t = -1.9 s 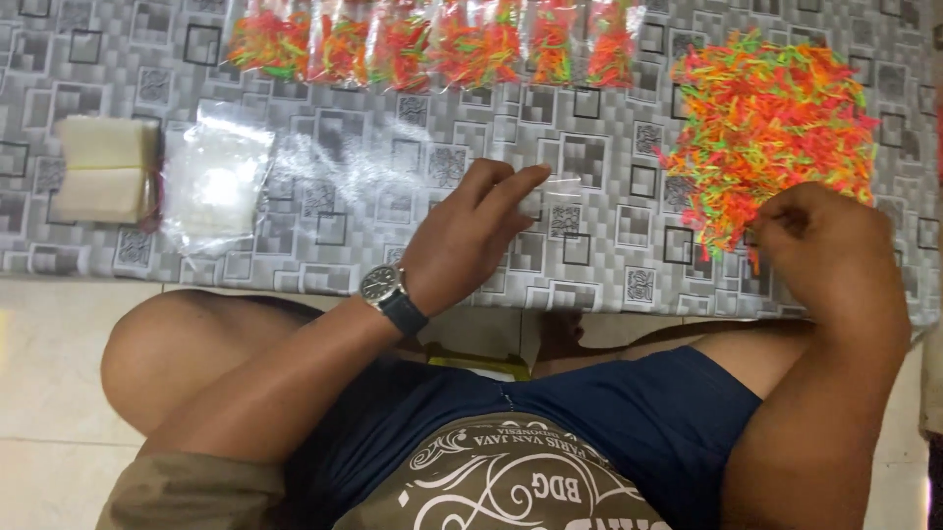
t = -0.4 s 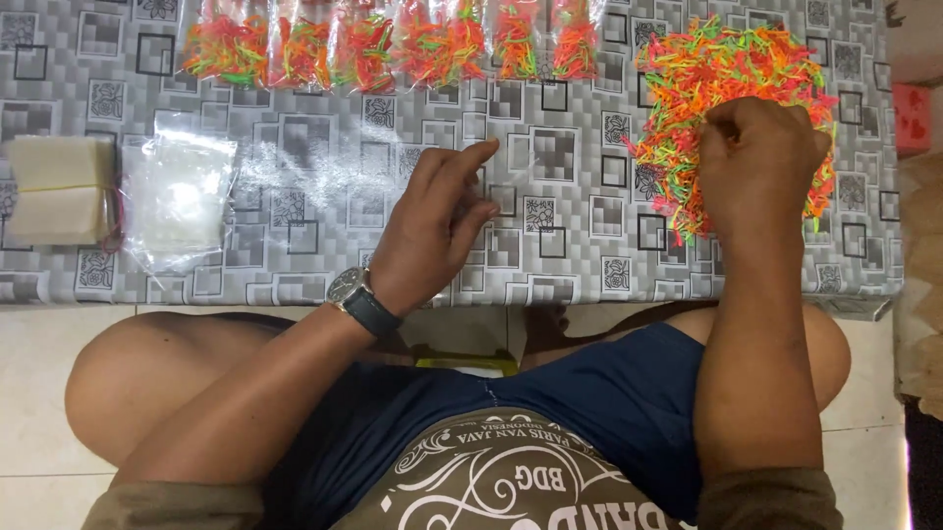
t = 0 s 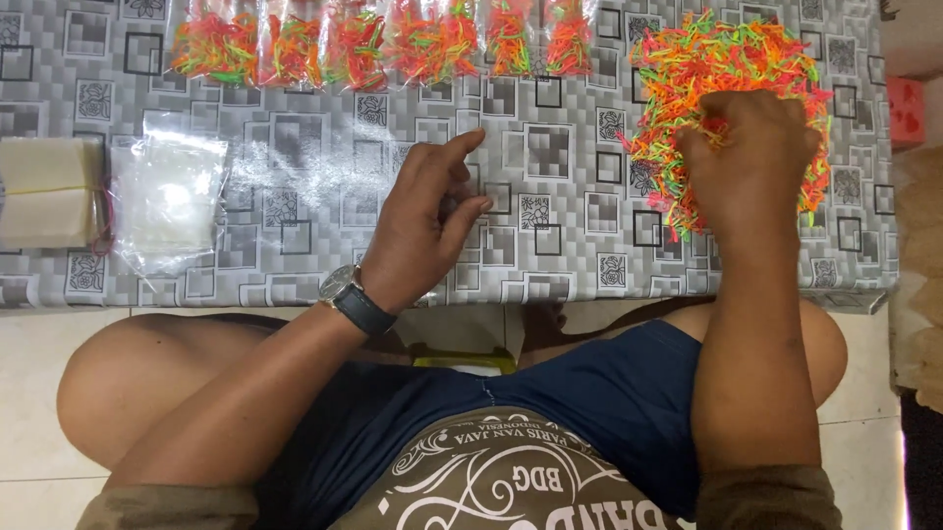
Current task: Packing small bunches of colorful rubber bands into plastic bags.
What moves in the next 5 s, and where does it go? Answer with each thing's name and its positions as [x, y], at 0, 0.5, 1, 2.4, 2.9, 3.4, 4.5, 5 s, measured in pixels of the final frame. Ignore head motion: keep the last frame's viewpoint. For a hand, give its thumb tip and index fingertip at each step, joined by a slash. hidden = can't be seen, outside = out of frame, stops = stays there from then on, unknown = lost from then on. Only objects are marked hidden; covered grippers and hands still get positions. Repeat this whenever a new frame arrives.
small clear plastic bag: [483, 188] [490, 188] [496, 192] [501, 198] [505, 200] [509, 207] [495, 189] [500, 231]
small bunch of colorful rubber bands: hidden [702, 103] [535, 147] [554, 144] [526, 172] [512, 194] [491, 172] [508, 222]
left hand: [482, 198]/[477, 136] [485, 200]/[479, 135] [487, 202]/[485, 134] [495, 191]/[493, 209] [496, 197]/[498, 200] [508, 216]/[508, 175] [495, 199]/[486, 124] [508, 250]/[496, 163]
right hand: [690, 129]/[703, 113] [702, 111]/[707, 102] [541, 149]/[548, 134] [559, 150]/[573, 135] [530, 180]/[536, 165] [522, 186]/[520, 175] [510, 144]/[484, 122] [519, 201]/[490, 189]

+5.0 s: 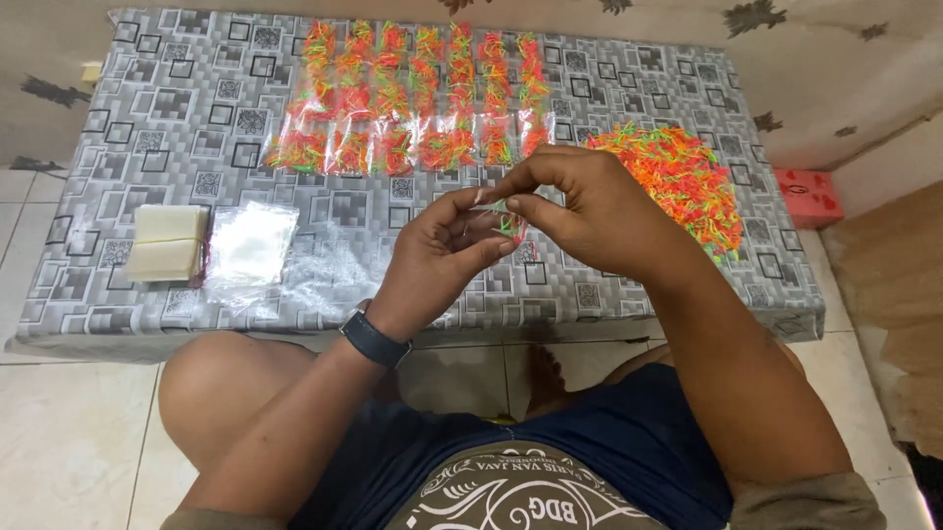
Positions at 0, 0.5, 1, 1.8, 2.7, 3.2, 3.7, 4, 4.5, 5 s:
small clear plastic bag: [501, 228] [492, 235] [450, 215] [504, 230] [501, 241] [496, 233] [494, 235] [489, 236] [483, 239] [466, 226]
small bunch of colorful rubber bands: [505, 222] [492, 230] [451, 210] [501, 233] [498, 241] [495, 235] [492, 232] [486, 233] [480, 236] [464, 216]
left hand: [506, 246]/[495, 195] [492, 251]/[476, 203] [454, 218]/[442, 192] [498, 248]/[495, 213] [494, 251]/[490, 217] [493, 249]/[488, 212] [490, 250]/[486, 213] [491, 249]/[486, 210] [490, 250]/[487, 212] [473, 231]/[466, 200]
right hand: [511, 199]/[494, 195] [527, 204]/[509, 194] [507, 254]/[497, 247] [515, 208]/[510, 203] [505, 211]/[502, 204] [500, 207]/[488, 203] [502, 214]/[496, 208] [496, 223]/[483, 218] [493, 230]/[477, 207] [510, 262]/[515, 246]

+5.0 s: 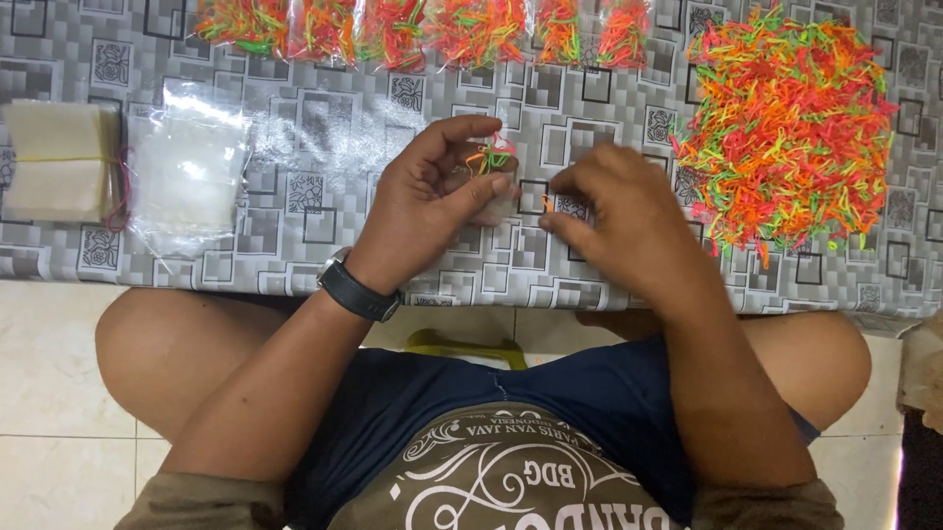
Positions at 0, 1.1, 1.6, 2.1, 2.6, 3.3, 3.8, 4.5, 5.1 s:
small clear plastic bag: [492, 174] [510, 184] [513, 185] [516, 197] [509, 199] [534, 188] [521, 204] [532, 204] [526, 196]
small bunch of colorful rubber bands: [491, 158] [510, 177] [514, 179] [514, 193] [508, 196] [535, 183] [512, 203] [532, 207] [522, 196]
left hand: [502, 183]/[497, 131] [519, 211]/[523, 152] [521, 210]/[526, 151] [524, 216]/[534, 158] [525, 211]/[532, 149] [525, 219]/[535, 156] [534, 225]/[542, 166] [537, 231]/[547, 149] [514, 211]/[532, 143]
right hand: [548, 220]/[558, 197] [578, 189]/[577, 169] [584, 195]/[591, 200] [538, 179]/[537, 182] [528, 182]/[528, 183] [546, 196]/[551, 180] [551, 212]/[518, 194] [539, 234]/[519, 196] [530, 235]/[527, 184]

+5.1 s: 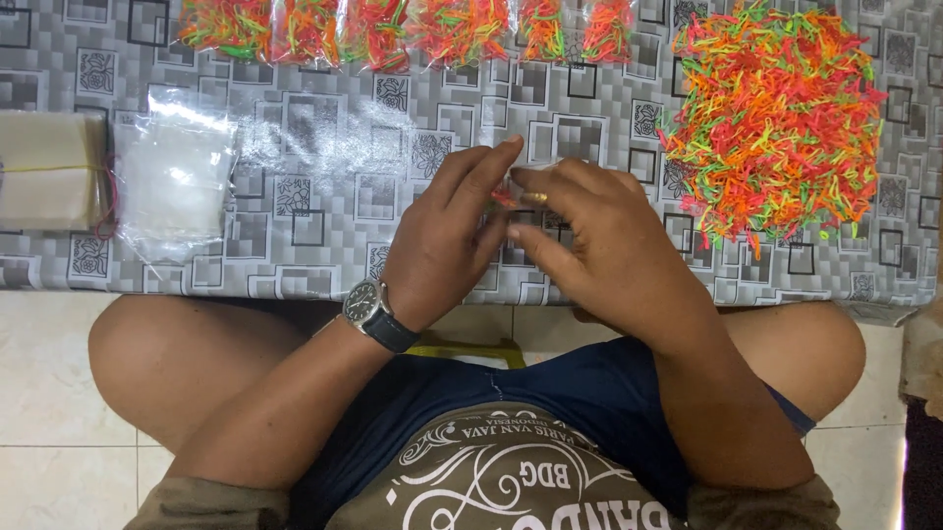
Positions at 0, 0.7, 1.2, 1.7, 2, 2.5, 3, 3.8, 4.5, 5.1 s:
small clear plastic bag: [510, 194] [475, 159] [477, 157] [479, 158] [479, 159] [484, 165] [485, 168] [486, 171] [488, 173] [494, 179]
small bunch of colorful rubber bands: [505, 194] [473, 161] [475, 162] [477, 163] [477, 163] [483, 170] [484, 173] [485, 175] [487, 176] [494, 182]
small bunch of colorful rubber bands: hidden hidden hidden hidden hidden hidden hidden [824, 65] [791, 92] [548, 130]
left hand: [500, 210]/[514, 141] [493, 183]/[467, 109] [495, 186]/[474, 113] [495, 187]/[473, 115] [497, 189]/[477, 117] [499, 193]/[483, 122] [501, 196]/[488, 126] [501, 197]/[489, 128] [503, 201]/[490, 130] [509, 206]/[495, 129]
right hand: [514, 233]/[510, 182] [738, 132]/[754, 121] [792, 89]/[820, 57] [783, 80]/[781, 60] [788, 97]/[802, 69] [742, 91]/[771, 66] [782, 86]/[786, 75] [811, 69]/[807, 49] [784, 96]/[785, 90] [545, 140]/[558, 125]

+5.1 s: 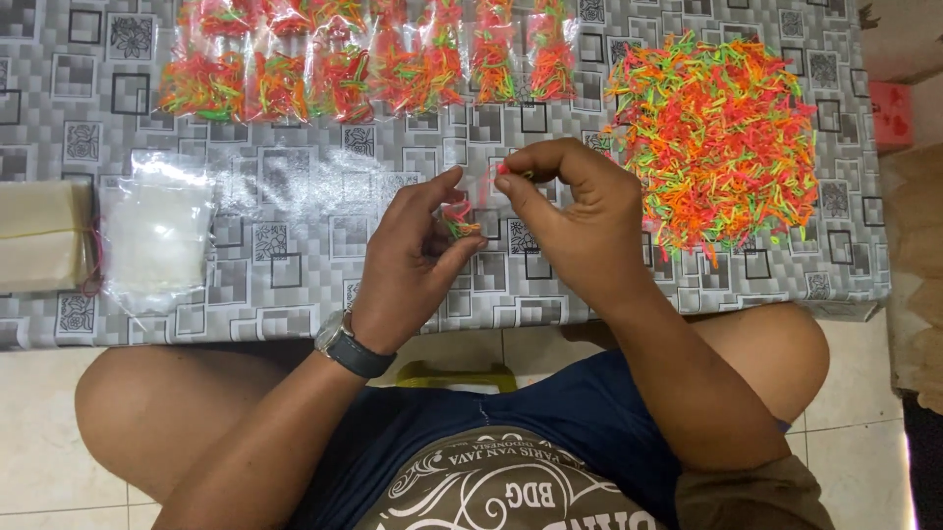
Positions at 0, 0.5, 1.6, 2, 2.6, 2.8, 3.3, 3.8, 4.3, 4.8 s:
small clear plastic bag: [461, 216] [461, 214] [460, 208] [450, 203] [525, 174] [548, 171] [540, 171] [473, 177] [447, 188] [450, 191]
small bunch of colorful rubber bands: [502, 171] [481, 201] hidden hidden hidden hidden hidden hidden hidden hidden
small bunch of colorful rubber bands: hidden hidden hidden hidden [710, 138] [652, 124] [593, 140] hidden hidden hidden
left hand: [478, 240]/[457, 172] [478, 238]/[455, 170] [476, 238]/[454, 171] [469, 234]/[442, 165] [538, 210]/[517, 134] [558, 200]/[538, 124] [555, 197]/[529, 127] [500, 205]/[450, 147] [474, 215]/[419, 159] [475, 216]/[423, 158]
right hand: [501, 179]/[510, 166] [528, 172]/[516, 155] [720, 119]/[716, 106] [680, 170]/[697, 152] [703, 135]/[714, 132] [646, 134]/[663, 118] [598, 138]/[593, 128] [569, 154]/[559, 139] [639, 159]/[653, 139] [724, 131]/[729, 113]

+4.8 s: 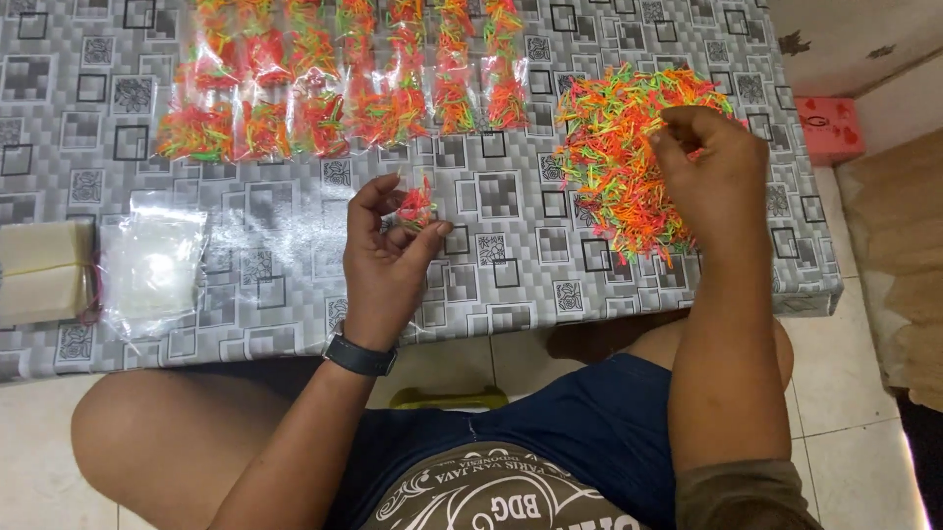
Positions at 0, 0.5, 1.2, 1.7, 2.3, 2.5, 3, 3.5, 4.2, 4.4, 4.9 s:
small clear plastic bag: [417, 208] [424, 207] [447, 219] [452, 223] [466, 227] [462, 230] [453, 222] [453, 219] [455, 228] [465, 234] [474, 242]
small bunch of colorful rubber bands: [656, 127] [651, 150] [479, 184] [477, 187] [476, 217] hidden hidden hidden hidden hidden hidden
small bunch of colorful rubber bands: hidden hidden hidden hidden hidden hidden hidden hidden hidden [580, 158] [477, 221]
left hand: [441, 229]/[390, 181] [446, 231]/[404, 179] [463, 238]/[431, 184] [466, 244]/[431, 184] [468, 249]/[440, 196] [473, 245]/[463, 220] [454, 228]/[458, 221] [462, 232]/[462, 222] [466, 242]/[457, 219] [475, 248]/[466, 226] [481, 254]/[477, 228]
right hand: [655, 142]/[657, 127] [651, 153]/[653, 142] [484, 178]/[492, 164] [477, 176]/[480, 166] [480, 193]/[456, 165] [483, 196]/[466, 156] [464, 220]/[464, 217] [472, 210]/[470, 211] [594, 174]/[591, 165] [588, 165]/[584, 151] [489, 213]/[480, 211]

